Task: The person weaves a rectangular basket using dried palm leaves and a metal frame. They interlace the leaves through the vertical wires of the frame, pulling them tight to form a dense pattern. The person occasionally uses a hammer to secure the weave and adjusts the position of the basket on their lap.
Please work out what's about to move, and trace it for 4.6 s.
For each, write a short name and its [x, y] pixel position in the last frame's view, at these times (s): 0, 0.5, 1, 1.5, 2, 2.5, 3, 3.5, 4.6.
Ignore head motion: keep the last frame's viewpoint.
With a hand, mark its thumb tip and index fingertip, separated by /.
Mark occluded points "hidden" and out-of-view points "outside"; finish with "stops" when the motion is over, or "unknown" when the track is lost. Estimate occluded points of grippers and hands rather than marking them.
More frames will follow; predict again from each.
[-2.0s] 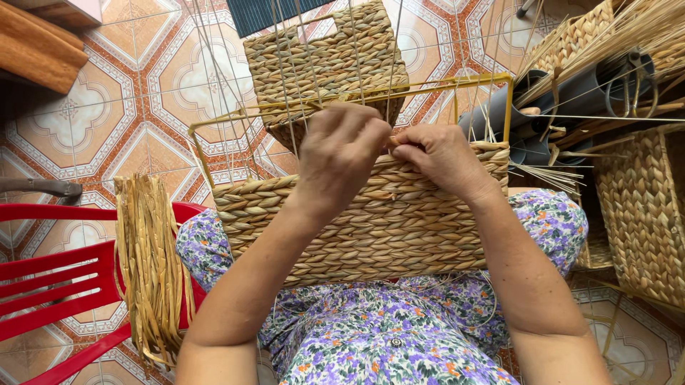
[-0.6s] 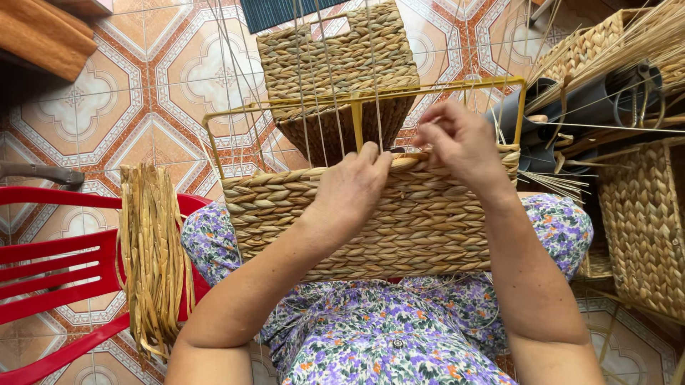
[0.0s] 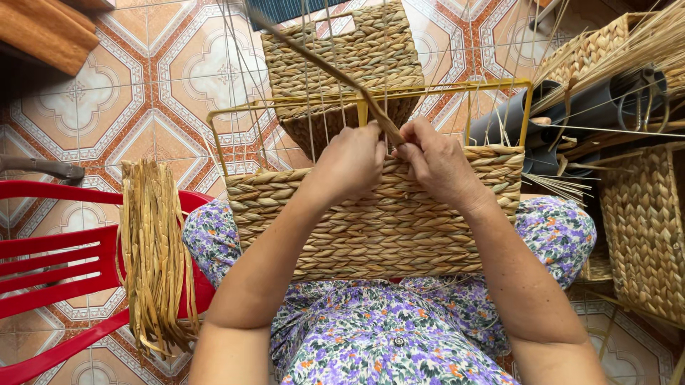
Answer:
dried leaf strand: [326, 66] [389, 117] [353, 170] [363, 178] [333, 217] [333, 217] [333, 217] [333, 217] [373, 177]
long dried leaf strand: hidden hidden hidden hidden hidden hidden hidden [149, 189] [237, 225]
left hand: [386, 137]/[385, 141] [394, 184]/[382, 136] [359, 156]/[348, 150] [364, 138]/[357, 123] [322, 167]/[321, 150] [186, 229]/[177, 229] [181, 231]/[177, 234] [155, 224]/[158, 213] [358, 174]/[356, 154]
right hand: [403, 142]/[404, 136] [391, 152]/[382, 145] [379, 156]/[374, 144] [379, 148]/[380, 142] [416, 143]/[408, 123] [516, 184]/[515, 175] [521, 184]/[520, 175] [472, 178]/[465, 170] [384, 154]/[383, 142]

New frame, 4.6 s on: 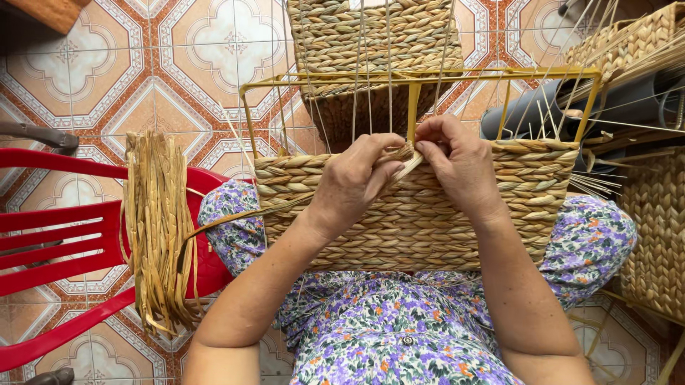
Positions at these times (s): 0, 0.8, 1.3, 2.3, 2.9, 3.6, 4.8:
dried leaf strand: [407, 167] [387, 194] [401, 159] [332, 131] [256, 158] [269, 178] [363, 162]
long dried leaf strand: [262, 211] [270, 209] [238, 224] [241, 240] [240, 165] [240, 80] [220, 158]
left hand: [399, 163]/[400, 140] [406, 145]/[402, 144] [391, 182]/[392, 143] [388, 153]/[388, 110] [364, 148]/[361, 139] [365, 124]/[376, 122] [354, 178]/[345, 139]
right hand: [420, 142]/[421, 129] [427, 139]/[423, 127] [431, 137]/[424, 119] [394, 144]/[390, 134] [378, 156]/[373, 134] [391, 134]/[386, 126] [382, 127]/[383, 120]

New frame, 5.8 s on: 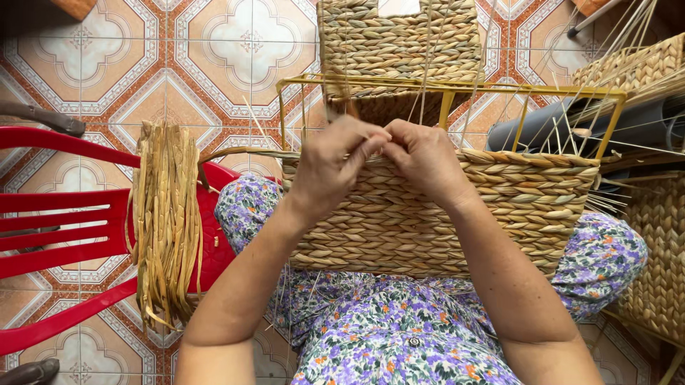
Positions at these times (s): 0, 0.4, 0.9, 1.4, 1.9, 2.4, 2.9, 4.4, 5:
dried leaf strand: [345, 96] [370, 154] [317, 157] [262, 161] [306, 159] [345, 157] [327, 143] [307, 149] hidden
long dried leaf strand: [244, 151] [240, 150] [308, 103] [348, 57] [370, 66] [237, 154] [201, 174] [303, 161] [241, 56]
left hand: [383, 145]/[382, 132] [351, 166]/[352, 149] [343, 143]/[335, 135] [373, 122]/[352, 110] [368, 118]/[365, 121] [333, 151]/[327, 138] [315, 142]/[311, 137] [288, 172]/[283, 156] [324, 126]/[329, 131]
right hand: [384, 143]/[382, 136] [398, 128]/[391, 125] [367, 144]/[367, 132] [378, 129]/[373, 127] [384, 129]/[375, 124] [368, 135]/[364, 130] [348, 149]/[347, 130] [350, 137]/[343, 124] [343, 138]/[341, 127]

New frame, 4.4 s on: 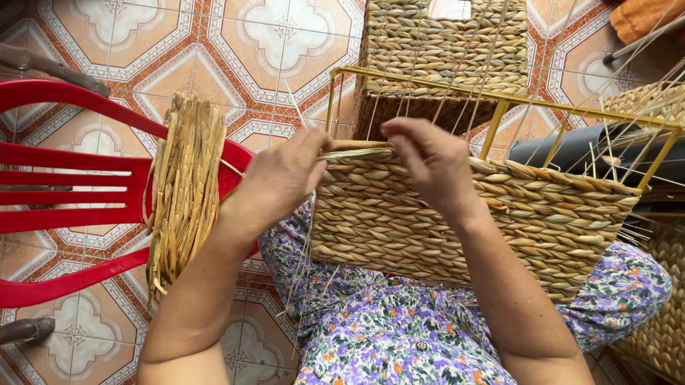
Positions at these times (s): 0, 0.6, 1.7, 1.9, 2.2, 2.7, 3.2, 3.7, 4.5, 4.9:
partly woven basket on yellow metal frame: [471, 212] [471, 215] [466, 213] [465, 211] [466, 210] [463, 207] [448, 206] [448, 206] [448, 206] [463, 207]
dried leaf strand: [353, 144] hidden [339, 121] [360, 111] [340, 130] [332, 142] [323, 137] [323, 137] [323, 137] hidden
long dried leaf strand: [348, 155] [303, 42] [317, 147] [234, 196] [342, 153] [318, 166] [295, 176] [295, 176] [295, 176] [346, 155]
long dried leaf strand: hidden hidden hidden hidden hidden hidden hidden hidden [227, 200] [242, 164]
left hand: [326, 165]/[324, 148] [370, 123]/[372, 129] [316, 112]/[302, 119] [354, 124]/[352, 115] [347, 136]/[348, 125] [315, 137]/[315, 136] [203, 157]/[197, 157] [209, 174]/[202, 173] [310, 198]/[317, 170] [340, 140]/[341, 129]
right hand: [394, 138]/[390, 124] [384, 138]/[384, 126] [359, 135]/[358, 127] [370, 132]/[367, 125] [361, 129]/[360, 124] [352, 125]/[355, 117] [453, 147]/[445, 138] [456, 157]/[448, 149] [361, 188]/[360, 178] [368, 133]/[368, 113]

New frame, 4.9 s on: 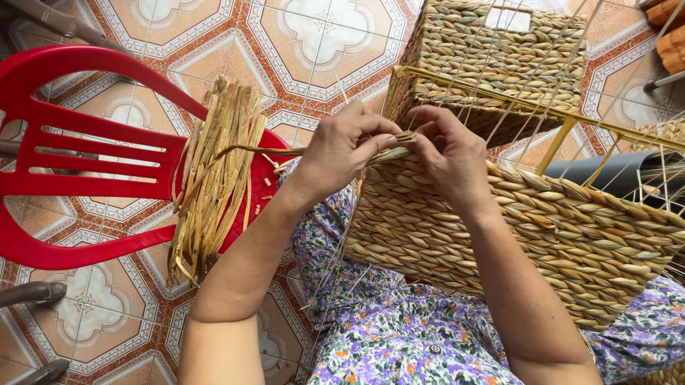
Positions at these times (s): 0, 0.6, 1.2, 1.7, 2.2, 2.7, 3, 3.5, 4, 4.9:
long dried leaf strand: [387, 155] [385, 163] [393, 158] [363, 114] [358, 40] [425, 72] [384, 75] [255, 112] [300, 95] [300, 95]
long dried leaf strand: [278, 152] [278, 137] [273, 139] [321, 146] [257, 146] [257, 147] [263, 138] stops
left hand: [392, 139]/[394, 128] [399, 149]/[397, 137] [379, 172]/[397, 132] [352, 113]/[336, 101] [369, 146]/[368, 143] [356, 99]/[365, 109] [320, 117]/[330, 112] [177, 96]/[186, 93] [374, 160]/[382, 158] [422, 196]/[431, 187]
right hand: [418, 136]/[420, 116] [419, 168]/[423, 162] [407, 116]/[411, 113] [388, 133]/[390, 124] [399, 127]/[408, 112] [387, 124]/[387, 121] [428, 156]/[418, 147] outside outside/[683, 146] outside

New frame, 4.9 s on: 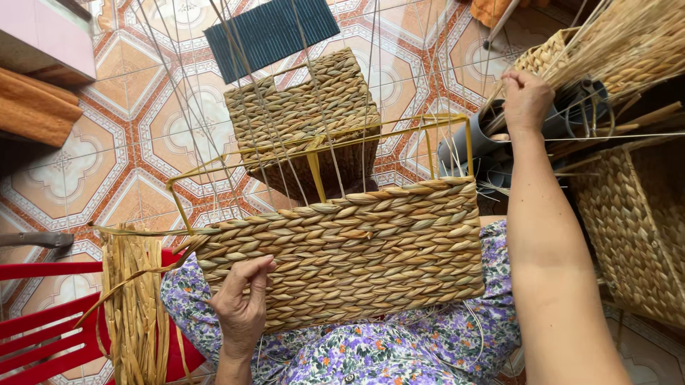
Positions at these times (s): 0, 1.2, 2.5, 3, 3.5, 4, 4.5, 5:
long dried leaf strand: [134, 277] [134, 277] [134, 277] [134, 277] [134, 277] [134, 277] [137, 271] [170, 295]
thin pale reed string: [503, 91] hidden [368, 249] [295, 226] [254, 252] [233, 205] [178, 231] [183, 221]
left hand: [267, 267]/[269, 257] [411, 265]/[419, 221] [363, 278]/[367, 248] [259, 224]/[290, 241] [143, 238]/[177, 236] [169, 268]/[196, 248] [197, 250]/[199, 235] [205, 248]/[201, 244]

